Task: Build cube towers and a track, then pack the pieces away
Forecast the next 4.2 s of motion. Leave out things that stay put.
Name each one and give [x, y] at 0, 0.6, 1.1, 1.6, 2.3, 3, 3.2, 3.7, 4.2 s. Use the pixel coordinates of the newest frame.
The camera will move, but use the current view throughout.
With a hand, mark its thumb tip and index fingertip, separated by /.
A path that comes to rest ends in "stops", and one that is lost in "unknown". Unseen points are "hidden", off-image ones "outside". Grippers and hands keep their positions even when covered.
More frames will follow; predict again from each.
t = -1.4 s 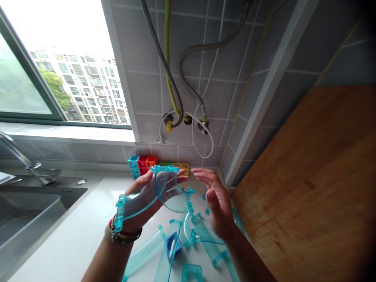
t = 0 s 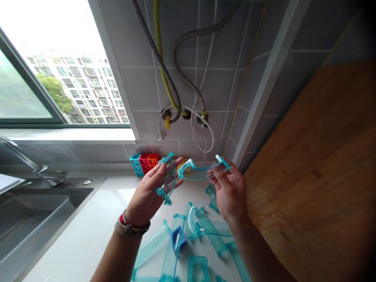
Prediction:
curved teal track piece: [167, 179] [180, 190] [186, 195] [193, 193] [193, 193] [182, 174] [185, 180] [186, 185] hidden
curved teal track piece: [203, 170] [201, 185] [201, 195] [203, 193] [201, 192] [189, 172] [191, 179] [189, 178] hidden
left hand: [167, 164]/[176, 157] [185, 174]/[186, 162] [193, 179]/[191, 165] [199, 183]/[194, 167] [199, 190]/[195, 175] [181, 169]/[188, 168] [182, 170]/[192, 174] [169, 166]/[176, 160] [201, 209]/[207, 209]
right hand: [214, 166]/[217, 159] [208, 169]/[205, 169] [201, 171]/[204, 174] [204, 170]/[204, 172] [202, 171]/[206, 175] [204, 169]/[200, 176] [199, 175]/[197, 191] [191, 181]/[199, 189] [185, 185]/[187, 189]

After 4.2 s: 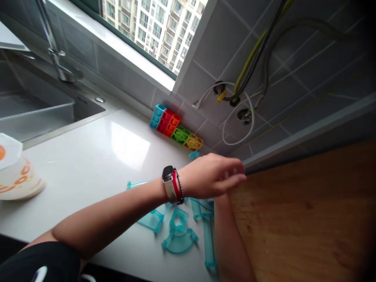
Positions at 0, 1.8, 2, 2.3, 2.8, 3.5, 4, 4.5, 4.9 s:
S-shaped teal track piece: [168, 198] [168, 198] [168, 198] [168, 198] [172, 197] [201, 193] [225, 200] [217, 204] [227, 203]
left hand: [248, 181]/[244, 183] outside unknown
right hand: [199, 158]/[198, 162] outside/[189, 281] [198, 280]/[189, 276] [188, 275]/[181, 265] [165, 214]/[164, 197] [203, 205]/[199, 196] [231, 209]/[221, 208] [214, 214]/[206, 212] [222, 211]/[212, 210]

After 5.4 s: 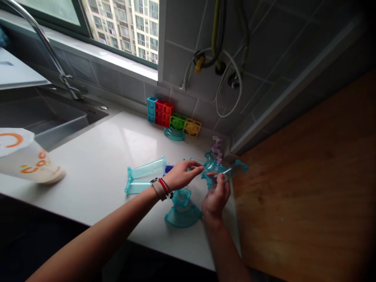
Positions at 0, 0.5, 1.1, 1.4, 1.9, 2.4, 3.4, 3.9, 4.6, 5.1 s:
S-shaped teal track piece: [225, 172] [207, 171] [202, 171] [199, 171] [198, 170] [199, 183] [186, 188] [183, 187] [196, 178] [185, 182]
S-shaped teal track piece: hidden [177, 159] [184, 161] [185, 162] [185, 169] [172, 178] [174, 185] [173, 184] [178, 173] [175, 184]
left hand: [205, 168]/[204, 168] [174, 154]/[178, 151] [178, 161]/[182, 154] [179, 165]/[184, 157] [181, 168]/[185, 160] [179, 164]/[182, 167] [181, 167]/[183, 174] [180, 166]/[181, 176] [178, 187]/[181, 157] [170, 193]/[167, 155]
right hand: [222, 175]/[212, 177] [201, 178]/[198, 182] [192, 183]/[194, 184] [194, 182]/[197, 176] [191, 180]/[191, 171] [197, 178]/[200, 174] [190, 183]/[188, 176] [190, 184]/[188, 176] [190, 183]/[197, 171] [184, 185]/[198, 165]

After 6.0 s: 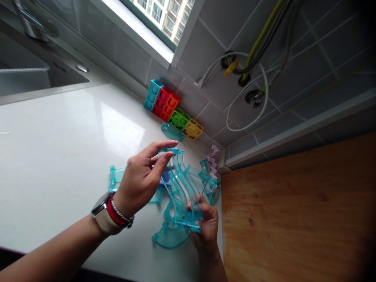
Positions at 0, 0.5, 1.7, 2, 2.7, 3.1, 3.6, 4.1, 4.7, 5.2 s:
S-shaped teal track piece: [186, 190] [186, 194] [183, 188] [197, 177] [168, 139] [174, 138] [186, 146] stops
S-shaped teal track piece: [177, 193] [177, 196] [179, 193] [193, 182] [166, 142] [171, 141] [183, 149] stops
straight teal track piece: [119, 175] [119, 175] [119, 175] [119, 175] [119, 175] [119, 175] [119, 175] [133, 159] [133, 162] [138, 178]
dark blue cube: [166, 178] [166, 178] [166, 178] [166, 178] [166, 178] [166, 178] [166, 178] [166, 178] [159, 169] [159, 175]
left hand: [175, 155]/[178, 144] [176, 155]/[180, 148] [179, 203]/[182, 179] [194, 189]/[187, 175] [163, 143]/[167, 135] [168, 140]/[170, 130] [156, 168]/[155, 155] [138, 168]/[144, 153] [141, 171]/[153, 162] [138, 189]/[158, 178]
right hand: [193, 226]/[192, 213] [180, 229]/[185, 221] [207, 189]/[194, 184] [214, 188]/[200, 186] [208, 191]/[197, 187] [208, 192]/[197, 187] [206, 193]/[196, 189] [200, 198]/[190, 196] [191, 197]/[182, 200] [190, 199]/[181, 202]

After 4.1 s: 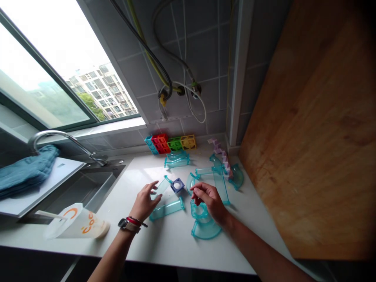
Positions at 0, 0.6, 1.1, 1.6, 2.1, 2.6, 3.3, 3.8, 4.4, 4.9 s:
straight teal track piece: [161, 190] [161, 192] [168, 200] [171, 200] [164, 202] [158, 206] [162, 218] [142, 233] [151, 228] [173, 230]
straight teal track piece: [167, 209] [167, 209] [172, 207] [174, 205] [166, 206] [162, 210] [166, 220] [145, 234] [157, 226] [182, 230]
dark blue cube: [177, 186] [171, 187] [172, 191] [172, 190] [175, 191] [175, 192] [187, 193] [177, 210] [184, 219] [182, 211]
left hand: [161, 194]/[160, 183] [161, 195]/[167, 185] [166, 206]/[173, 192] [174, 209]/[176, 191] [167, 209]/[167, 191] [164, 203]/[163, 189] [161, 204]/[175, 205] [136, 216]/[149, 206] [153, 212]/[154, 210] [181, 223]/[172, 211]
right hand: [194, 189]/[191, 192] [190, 192]/[189, 197] [189, 193]/[188, 199] [188, 195]/[187, 201] [188, 196]/[187, 201] [188, 197]/[187, 196] [186, 201]/[186, 184] [181, 219]/[174, 202] [177, 220]/[175, 200] [182, 223]/[179, 211]

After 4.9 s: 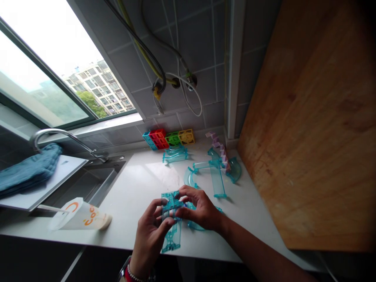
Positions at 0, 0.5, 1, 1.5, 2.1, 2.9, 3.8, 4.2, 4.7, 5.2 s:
straight teal track piece: [167, 222] [168, 225] [150, 172] [172, 159] [177, 162] [174, 162] stops
straight teal track piece: [175, 222] [176, 224] [156, 173] [173, 162] [177, 166] [174, 165] stops
dark blue cube: [176, 204] [175, 197] [173, 190] [173, 190] [173, 190] [173, 190] hidden hidden hidden hidden
left hand: [175, 216]/[167, 204] [178, 220]/[172, 202] [151, 177]/[150, 164] [173, 164]/[175, 156] [174, 164]/[177, 158] [175, 192]/[176, 178] [182, 177]/[188, 173] [183, 184]/[190, 183] [184, 185]/[187, 187] [180, 183]/[183, 183]
right hand: [174, 216]/[172, 204] [175, 212]/[173, 203] [183, 190]/[180, 185] [177, 204]/[175, 201] [180, 200]/[180, 205] [182, 197]/[181, 204] [198, 179]/[196, 184] [197, 180]/[196, 185] [189, 217]/[184, 211] [206, 232]/[194, 221]

